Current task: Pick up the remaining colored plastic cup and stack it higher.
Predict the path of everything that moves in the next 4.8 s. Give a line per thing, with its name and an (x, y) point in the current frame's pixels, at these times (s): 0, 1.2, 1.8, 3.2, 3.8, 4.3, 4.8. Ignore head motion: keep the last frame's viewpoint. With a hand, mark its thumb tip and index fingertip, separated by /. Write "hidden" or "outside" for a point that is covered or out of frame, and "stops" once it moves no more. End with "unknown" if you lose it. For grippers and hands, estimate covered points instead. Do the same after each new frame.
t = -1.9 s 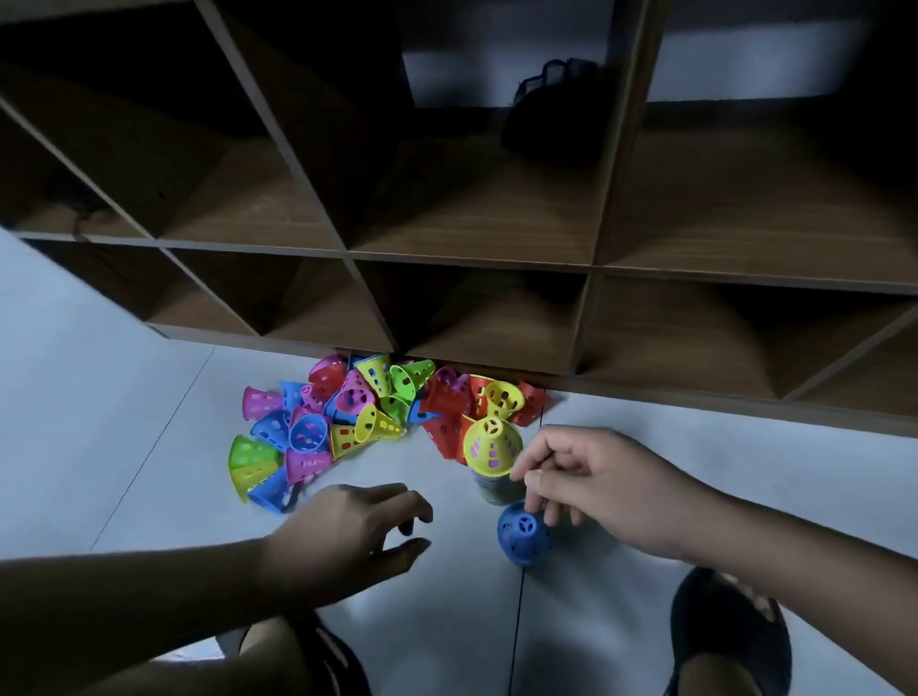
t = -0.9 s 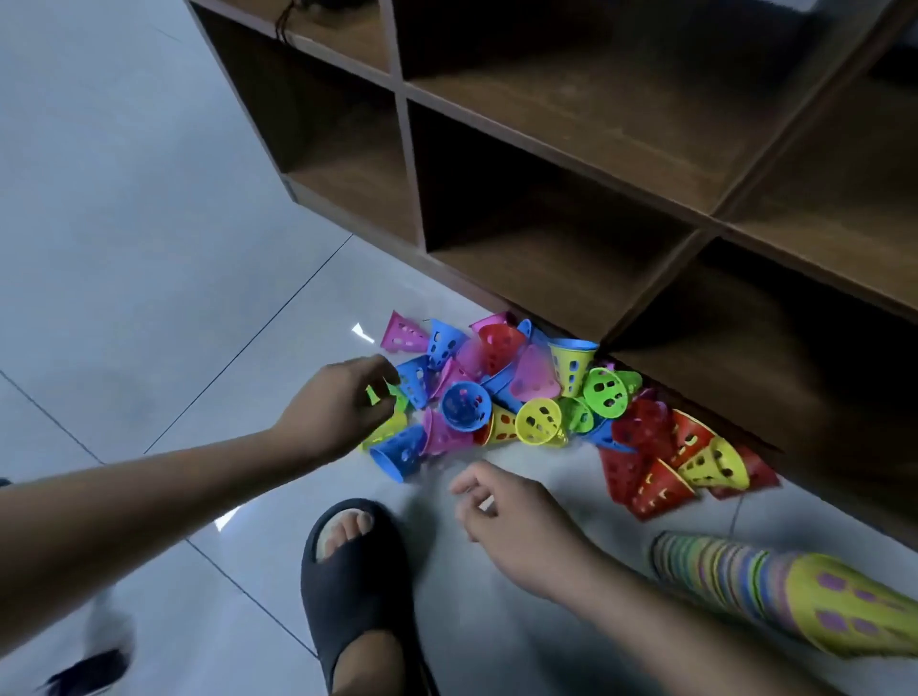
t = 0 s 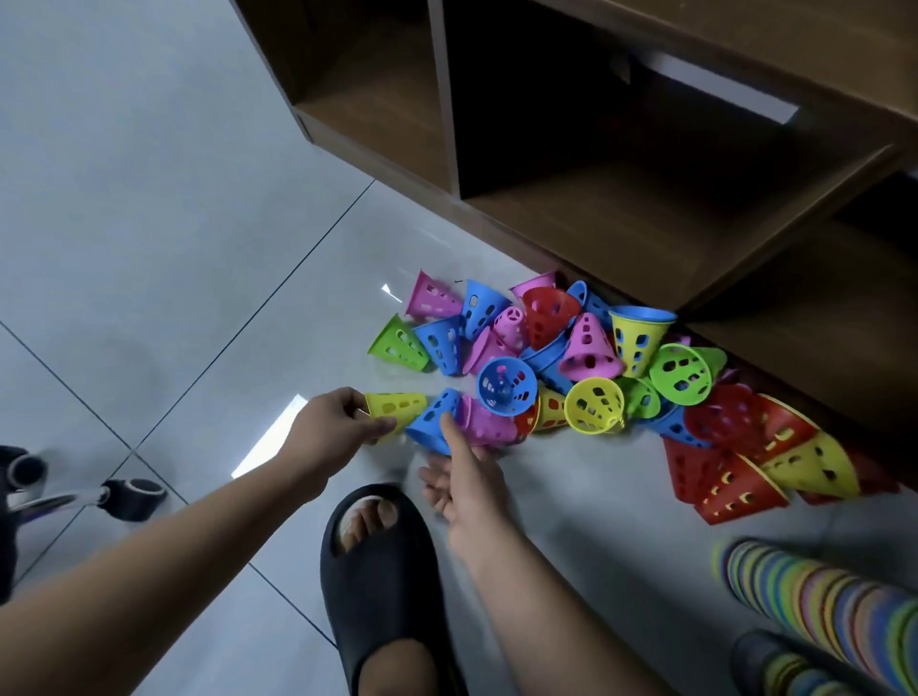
blue plastic cup: (435, 422) (441, 452) (441, 452) hidden hidden hidden hidden
green plastic cup: (399, 344) (399, 344) (407, 375) hidden hidden hidden hidden
pink plastic cup: (488, 423) (488, 423) (470, 410) (453, 449) (453, 449) (453, 449) hidden
blue plastic cup: (442, 344) (442, 344) (442, 344) (442, 344) (437, 343) (433, 367) (446, 453)
blue plastic cup: (506, 386) (506, 386) (506, 386) (506, 386) (505, 367) (492, 387) (483, 423)
left hand: (394, 424)/(372, 423) (386, 428)/(381, 435) (385, 387)/(378, 384) (413, 405)/(417, 404) (424, 349)/(424, 320) (401, 347)/(406, 356) (431, 417)/(432, 431)
right hand: (444, 415)/(435, 440) (458, 461)/(462, 444) (478, 449)/(467, 430) (508, 436)/(505, 432) (508, 405)/(508, 378) (519, 382)/(517, 377) (504, 432)/(491, 424)

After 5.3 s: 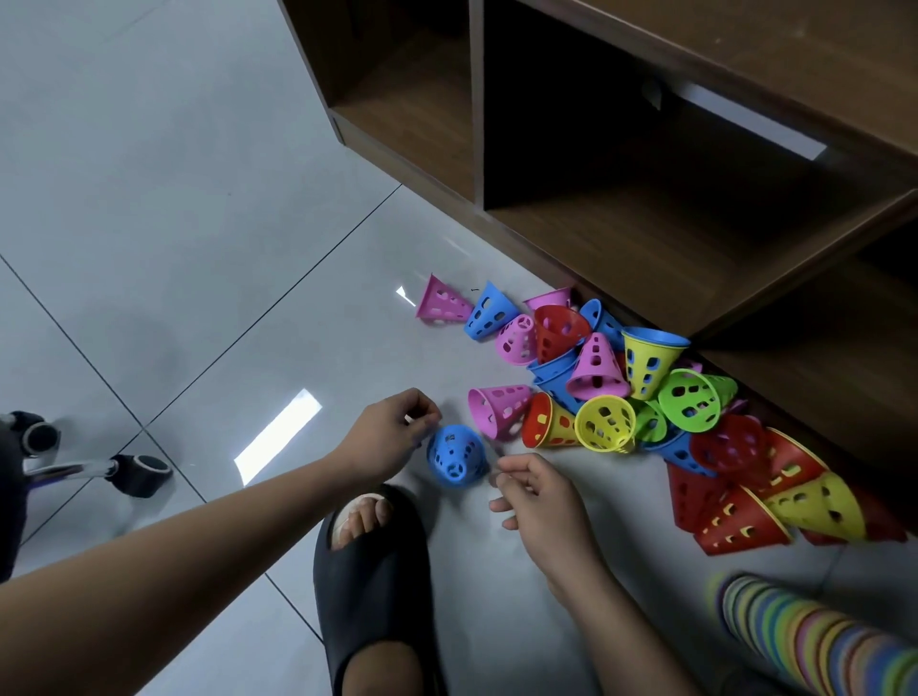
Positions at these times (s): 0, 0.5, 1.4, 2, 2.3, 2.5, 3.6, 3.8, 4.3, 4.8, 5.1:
pink plastic cup: (498, 409) (500, 401) (451, 429) hidden hidden hidden hidden hidden hidden hidden hidden
yellow cup with red cup nested inside: (548, 422) (548, 422) (522, 411) (455, 448) (465, 442) (485, 433) (485, 433) (485, 433) (485, 433) hidden hidden
yellow plastic cup: (605, 423) (605, 423) (605, 423) (605, 423) (605, 423) (605, 423) (590, 423) (578, 426) (547, 464) (513, 428) (510, 431)
pink plastic cup: (442, 301) (442, 301) (442, 301) (442, 301) (442, 301) (442, 301) (453, 326) (456, 357) (464, 413) (449, 409) (455, 406)
left hand: (433, 415)/(436, 422) (488, 396)/(495, 374) (425, 398)/(452, 400) (426, 430)/(446, 420) (442, 418)/(451, 412) (435, 398)/(445, 398) (440, 336)/(437, 336) (433, 353)/(429, 346) (441, 387)/(453, 394) (429, 425)/(452, 422) (436, 411)/(463, 383)
right hand: (502, 477)/(496, 469) (546, 498)/(542, 459) (544, 425)/(548, 425) (493, 454)/(488, 470) (496, 452)/(485, 459) (512, 458)/(511, 452) (564, 462)/(584, 429) (569, 477)/(574, 443) (571, 488)/(576, 481) (533, 451)/(530, 432) (543, 447)/(537, 427)

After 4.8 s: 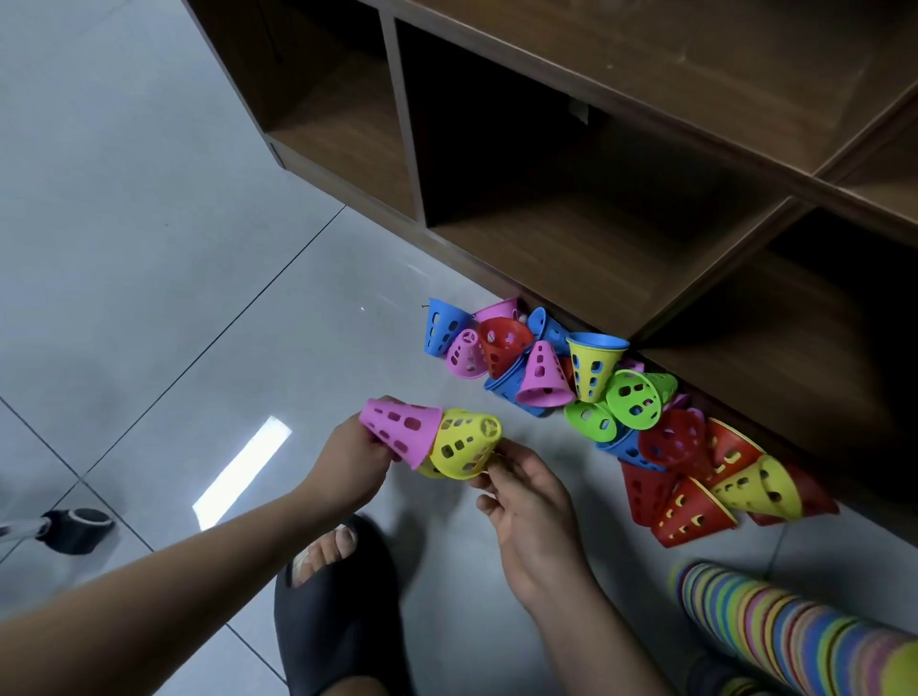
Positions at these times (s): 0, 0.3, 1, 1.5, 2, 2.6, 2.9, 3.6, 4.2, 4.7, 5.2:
yellow plastic cup: (465, 443) (463, 446) (442, 445) (440, 450) (440, 450) (440, 450) (440, 450) hidden hidden hidden hidden
blue plastic cup: (445, 327) (445, 327) (445, 327) (445, 327) (438, 342) (416, 373) (422, 408) (438, 426) hidden hidden hidden
pink plastic cup: (545, 376) (545, 376) (545, 376) (545, 376) (544, 374) (526, 387) (491, 394) (441, 456) stops
pink plastic cup: (466, 353) (466, 353) (466, 353) (466, 353) (466, 353) (466, 353) (466, 353) (466, 353) (466, 353) (456, 388) (438, 403)
yellow cup with blue cup nested inside: (595, 364) (595, 364) (595, 364) (595, 364) (595, 364) (595, 364) (595, 364) (595, 364) (583, 354) (578, 377) (540, 415)
left hand: (385, 447)/(407, 442) (390, 432)/(416, 401) (405, 439)/(431, 428) (403, 352)/(429, 334) (426, 345)/(439, 307) (385, 353)/(393, 366) (395, 381)/(400, 402) (413, 422)/(415, 436) (449, 372)/(456, 342) (450, 382)/(453, 359) (433, 392)/(423, 368)
right hand: (488, 464)/(484, 445) (498, 458)/(490, 439) (482, 451)/(474, 435) (535, 414)/(536, 389) (538, 402)/(557, 359) (555, 403)/(553, 395) (506, 424)/(510, 396) (490, 440)/(480, 434) (582, 369)/(578, 340) (587, 374)/(586, 359) (575, 407)/(569, 401)

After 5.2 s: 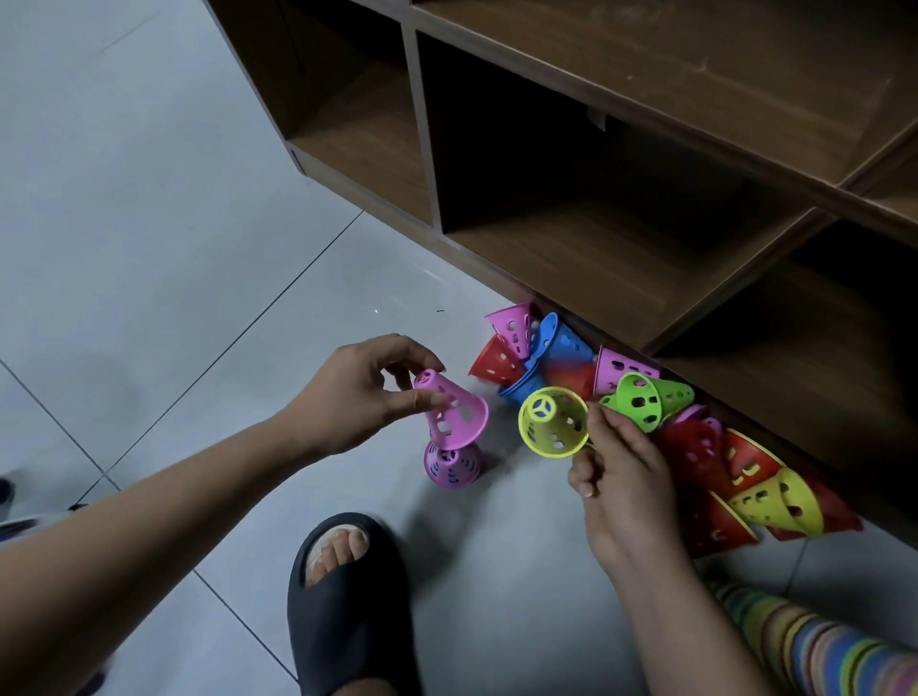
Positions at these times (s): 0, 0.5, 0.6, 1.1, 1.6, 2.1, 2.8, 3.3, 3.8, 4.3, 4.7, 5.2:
pink plastic cup: (452, 409) (444, 471) (443, 482) hidden hidden hidden hidden hidden hidden hidden hidden hidden
yellow cup with blue cup nested inside: (554, 422) (456, 447) (444, 447) (453, 458) (453, 458) (453, 458) hidden hidden hidden hidden hidden hidden
red plastic cup: (496, 362) (496, 362) (496, 362) (496, 362) (511, 360) (483, 372) (454, 480) (458, 432) hidden hidden hidden hidden
green plastic cup: (606, 427) (606, 427) (606, 427) (606, 427) (600, 424) (558, 429) (458, 437) (445, 461) (454, 459) stops
blue plastic cup: (522, 386) (522, 386) (522, 386) (522, 386) (522, 386) (522, 386) (522, 386) (522, 386) (522, 386) (531, 423) (514, 394) (433, 407)
red plastic cup: (572, 377) (572, 377) (572, 377) (572, 377) (572, 377) (572, 377) (572, 377) (572, 377) (572, 377) (558, 396) (566, 412) (478, 441)
left hand: (448, 398)/(438, 373) (448, 473)/(453, 432) (432, 467)/(445, 427) (443, 410)/(454, 395) (469, 391)/(489, 360) (446, 363)/(458, 360) (444, 413)/(459, 419) (434, 418)/(442, 420) (462, 390)/(474, 389) (492, 423)/(505, 417) (469, 390)/(460, 389) (401, 385)/(416, 386)
right hand: (589, 416)/(584, 409) (490, 434)/(481, 435) (478, 438)/(472, 436) (547, 445)/(552, 422) (585, 448)/(596, 412) (580, 449)/(574, 440) (489, 467)/(483, 426) (486, 485)/(472, 456) (541, 438)/(535, 413) (556, 431)/(547, 397) (587, 434)/(587, 420) (507, 469)/(500, 431)

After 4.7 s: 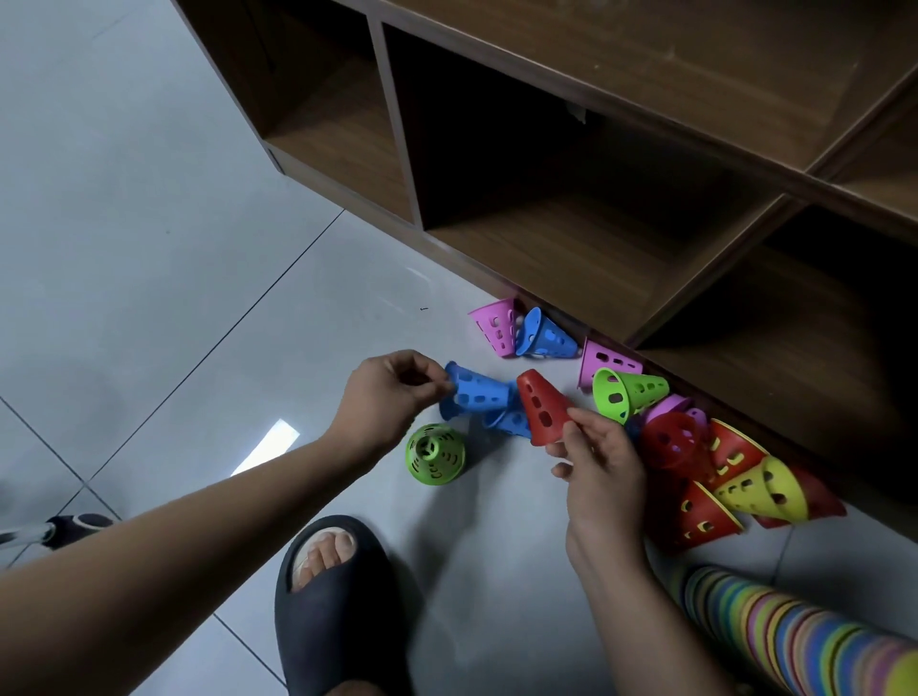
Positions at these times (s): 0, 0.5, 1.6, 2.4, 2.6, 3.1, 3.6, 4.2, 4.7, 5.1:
blue plastic cup: (475, 392) (397, 407) hidden hidden hidden hidden hidden hidden hidden hidden
red plastic cup: (544, 408) (451, 440) (432, 454) (432, 454) (432, 454) hidden hidden hidden hidden hidden
blue plastic cup: (508, 419) (508, 419) (521, 395) (514, 426) (468, 433) (437, 459) (437, 459) hidden hidden hidden
pink plastic cup: (495, 326) (495, 326) (495, 326) (487, 362) (483, 368) (471, 360) (430, 421) (518, 447) stops
green plastic cup: (625, 393) (625, 393) (625, 393) (625, 393) (625, 393) (625, 393) (627, 393) (540, 398) (520, 407) (536, 409)
left hand: (452, 388)/(443, 387) (382, 385)/(398, 386) (459, 347)/(468, 342) (463, 357)/(461, 360) (461, 359)/(444, 351) (446, 348)/(452, 349) (405, 393)/(421, 389) (413, 429)/(417, 433) (467, 416)/(475, 424) (500, 416)/(508, 422)
right hand: (571, 429)/(571, 415) (488, 467)/(479, 429) (524, 409)/(519, 380) (547, 418)/(543, 422) (506, 427)/(498, 431) (473, 466)/(471, 466) (592, 414)/(637, 377) (557, 419)/(554, 410) (551, 426)/(557, 426) (575, 429)/(582, 422)

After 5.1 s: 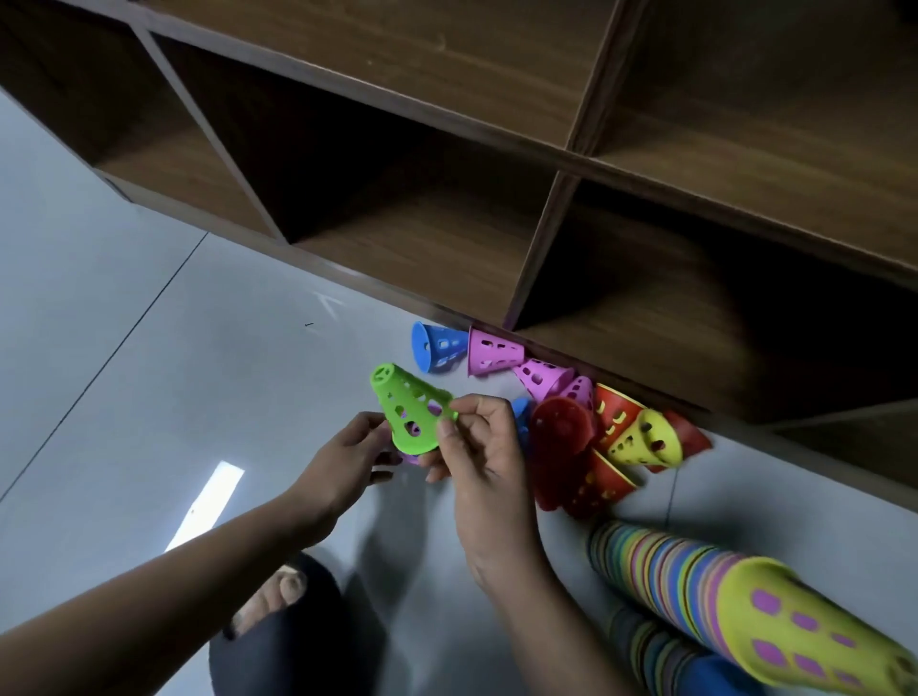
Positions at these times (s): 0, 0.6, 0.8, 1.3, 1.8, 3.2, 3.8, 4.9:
green plastic cup: (410, 409) (428, 433) (428, 433) (428, 433) (428, 433) hidden hidden hidden
blue plastic cup: (438, 346) (438, 346) (441, 347) (434, 345) (407, 359) (428, 433) (428, 433) hidden
red plastic cup: (561, 428) (561, 428) (563, 423) (566, 415) (528, 385) hidden hidden hidden
pink plastic cup: (493, 352) (493, 352) (493, 352) (493, 352) (493, 352) (495, 350) (441, 337) hidden
blue plastic cup: (519, 420) (519, 420) (519, 420) (519, 420) (519, 420) (475, 423) (497, 429) (428, 433)
left hand: (391, 421)/(404, 425) (403, 351)/(414, 344) (429, 346)/(441, 339) (406, 344)/(415, 346) (372, 350)/(388, 342) (471, 367)/(488, 358) (401, 332)/(409, 323) (388, 522)/(386, 517)
right hand: (447, 422)/(453, 414) (499, 453)/(506, 428) (534, 458)/(534, 425) (529, 469)/(534, 427) (565, 404)/(573, 383) (489, 443)/(479, 426) (535, 438)/(537, 427) (563, 466)/(567, 444)

